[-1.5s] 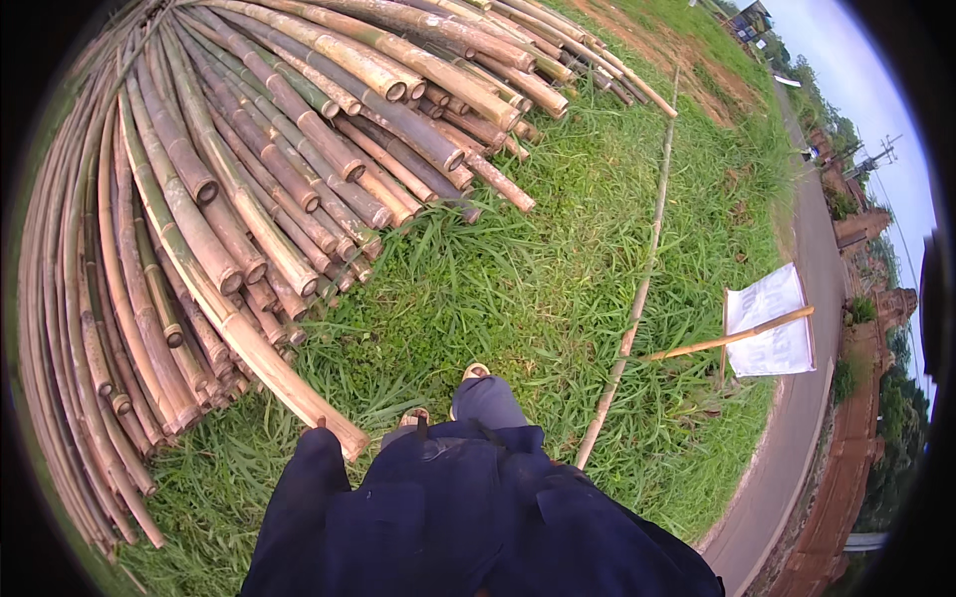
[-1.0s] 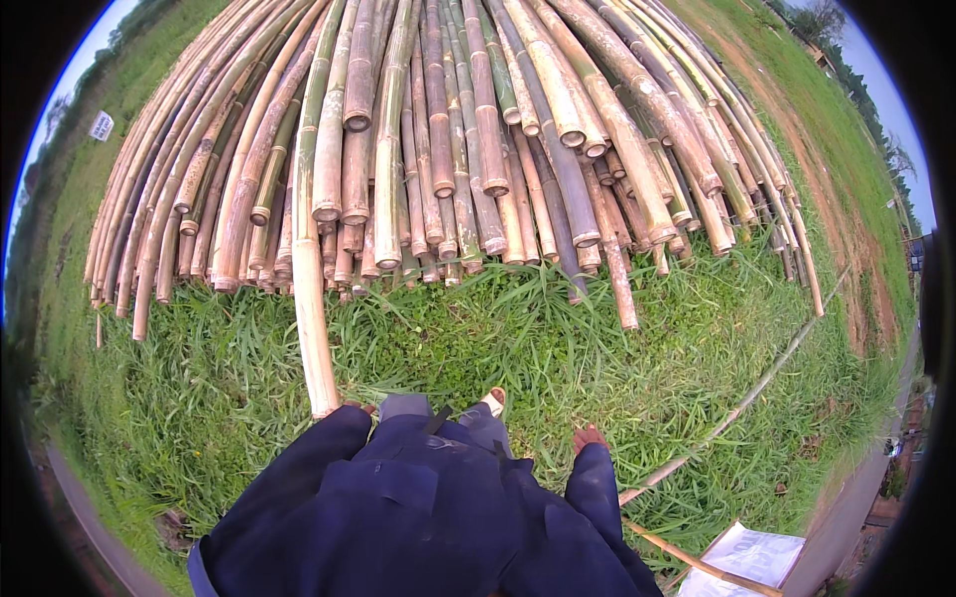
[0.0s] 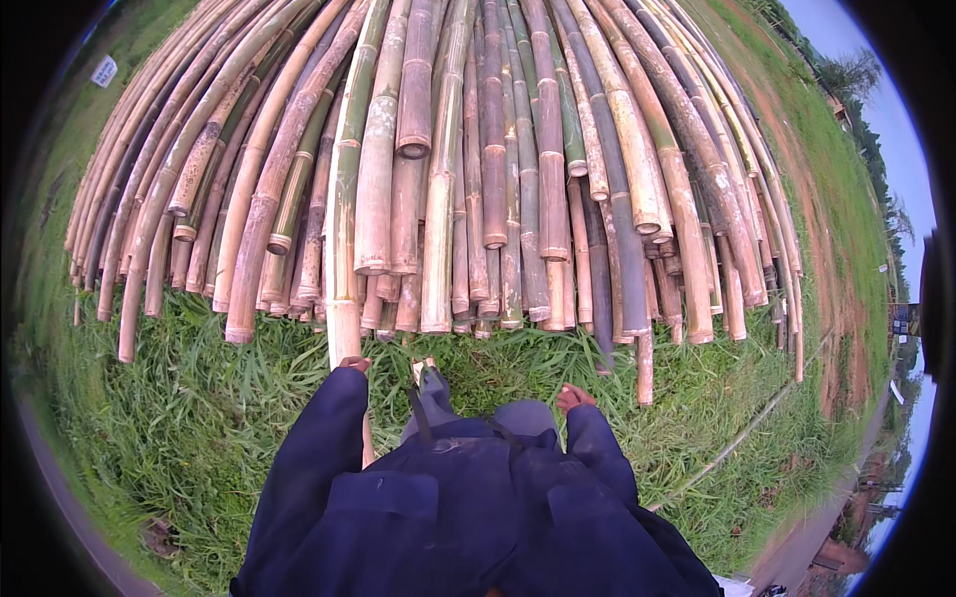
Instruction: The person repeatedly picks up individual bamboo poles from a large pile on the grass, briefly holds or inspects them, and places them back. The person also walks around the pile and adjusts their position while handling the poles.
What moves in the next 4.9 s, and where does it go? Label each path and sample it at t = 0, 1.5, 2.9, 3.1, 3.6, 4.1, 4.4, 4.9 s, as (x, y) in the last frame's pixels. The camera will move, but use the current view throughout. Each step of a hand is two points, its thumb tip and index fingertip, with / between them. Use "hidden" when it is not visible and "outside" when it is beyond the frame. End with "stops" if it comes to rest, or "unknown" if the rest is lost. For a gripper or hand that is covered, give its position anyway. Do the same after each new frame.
green-striped pale bamboo pole: (444, 172) (444, 172) (578, 161) (615, 174) (626, 139) (650, 147) stops
left hand: (367, 360)/(360, 360) (407, 339)/(374, 346) (621, 329)/(586, 324) (656, 328)/(627, 324) (679, 328)/(648, 323) (684, 327)/(667, 313) (684, 328)/(674, 320) (542, 321)/(527, 330)
right hand: (562, 388)/(563, 386) (484, 328)/(481, 344) (615, 296)/(591, 305) (655, 293)/(636, 299) (670, 293)/(655, 298) (684, 296)/(706, 291) (683, 292)/(708, 277) (690, 292)/(710, 266)

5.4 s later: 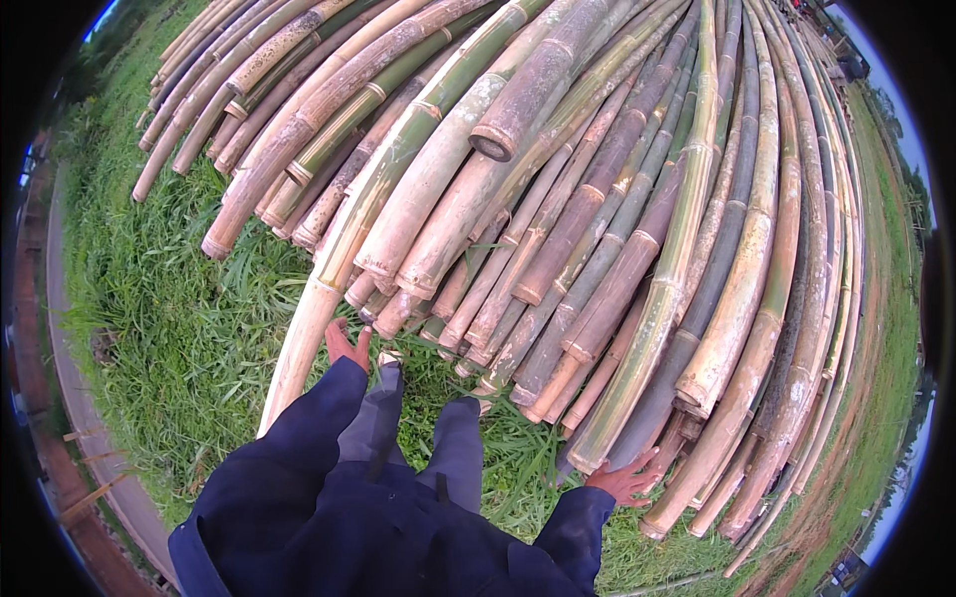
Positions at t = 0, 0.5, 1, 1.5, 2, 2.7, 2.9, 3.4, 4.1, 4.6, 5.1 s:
long yellow bamboo pole with green stripe: (366, 201) (366, 201) (366, 201) (320, 133) (299, 121) (264, 119) (279, 61) stops
pale pinkish-green bamboo pole: (433, 164) (433, 164) (433, 164) (433, 164) (433, 164) (433, 164) (433, 164) (463, 99) (298, 48) (336, 55) (336, 55)
left hand: (367, 331)/(344, 320) (315, 396)/(295, 392) (278, 406)/(261, 411) (238, 342)/(252, 354) (237, 348)/(218, 313) (181, 294)/(168, 270) (214, 277)/(202, 255) (375, 246)/(382, 257) (150, 211)/(164, 214) (293, 230)/(298, 228) (325, 221)/(315, 202)
right hand: (606, 465)/(658, 453) (543, 382)/(561, 364) (375, 314)/(387, 327) (304, 277)/(302, 292) (248, 267)/(270, 277) (241, 244)/(252, 250) (385, 263)/(396, 271) (401, 239)/(426, 261) (187, 164)/(207, 142) (421, 292)/(432, 285) (439, 226)/(461, 227)

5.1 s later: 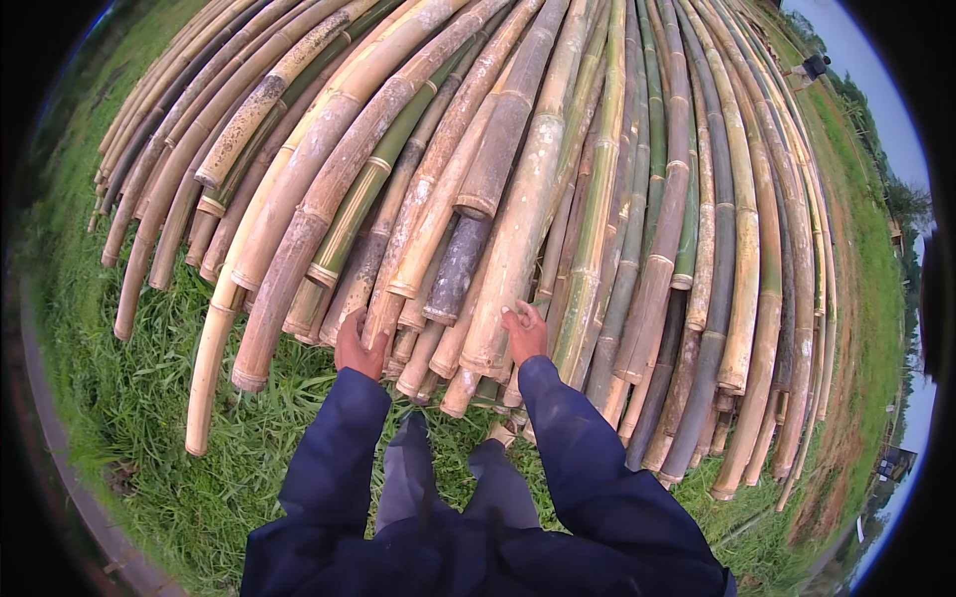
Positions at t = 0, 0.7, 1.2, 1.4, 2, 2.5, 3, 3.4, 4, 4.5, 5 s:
thick gray-brown bamboo pole: (512, 107) (497, 69) (432, 39) (432, 41) (382, 34) (369, 67) (410, 34) stops
tan-orange bamboo pole: (445, 194) (445, 194) (445, 194) (445, 194) (445, 194) (445, 194) (468, 169) (483, 114) (649, 88) (678, 158) (685, 262)
left hand: (382, 331)/(361, 312) (317, 262)/(282, 227) (314, 261)/(273, 227) (317, 262)/(272, 226) (312, 254)/(274, 225) stops
right hand: (504, 310)/(517, 302) (481, 186)/(501, 204) (399, 124)/(431, 137) (389, 124)/(421, 129) (315, 84)/(345, 78) (331, 104)/(355, 91) (406, 280)/(443, 282) (413, 271)/(451, 270) (667, 298)/(668, 292) (657, 301)/(646, 294) (619, 535)/(614, 505)

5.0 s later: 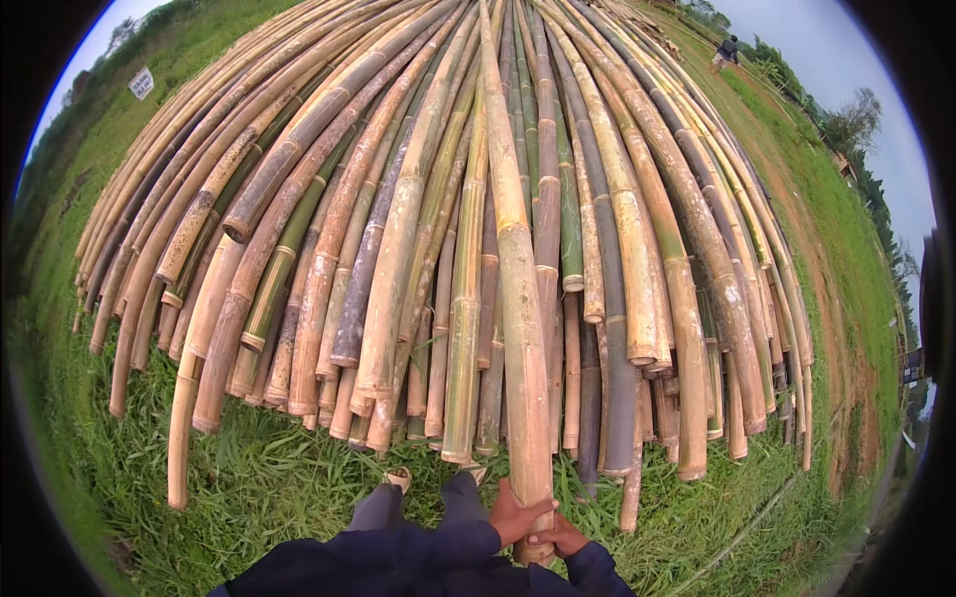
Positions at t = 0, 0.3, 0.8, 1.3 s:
tan-orange bamboo pole: (514, 254) (487, 341) (441, 333) (481, 504)
left hand: (555, 495)/(523, 469) (493, 466)/(491, 463) (432, 453)/(453, 453) outside
right hand: (530, 530)/(523, 502) (479, 541)/(478, 516) (416, 530)/(422, 506) outside

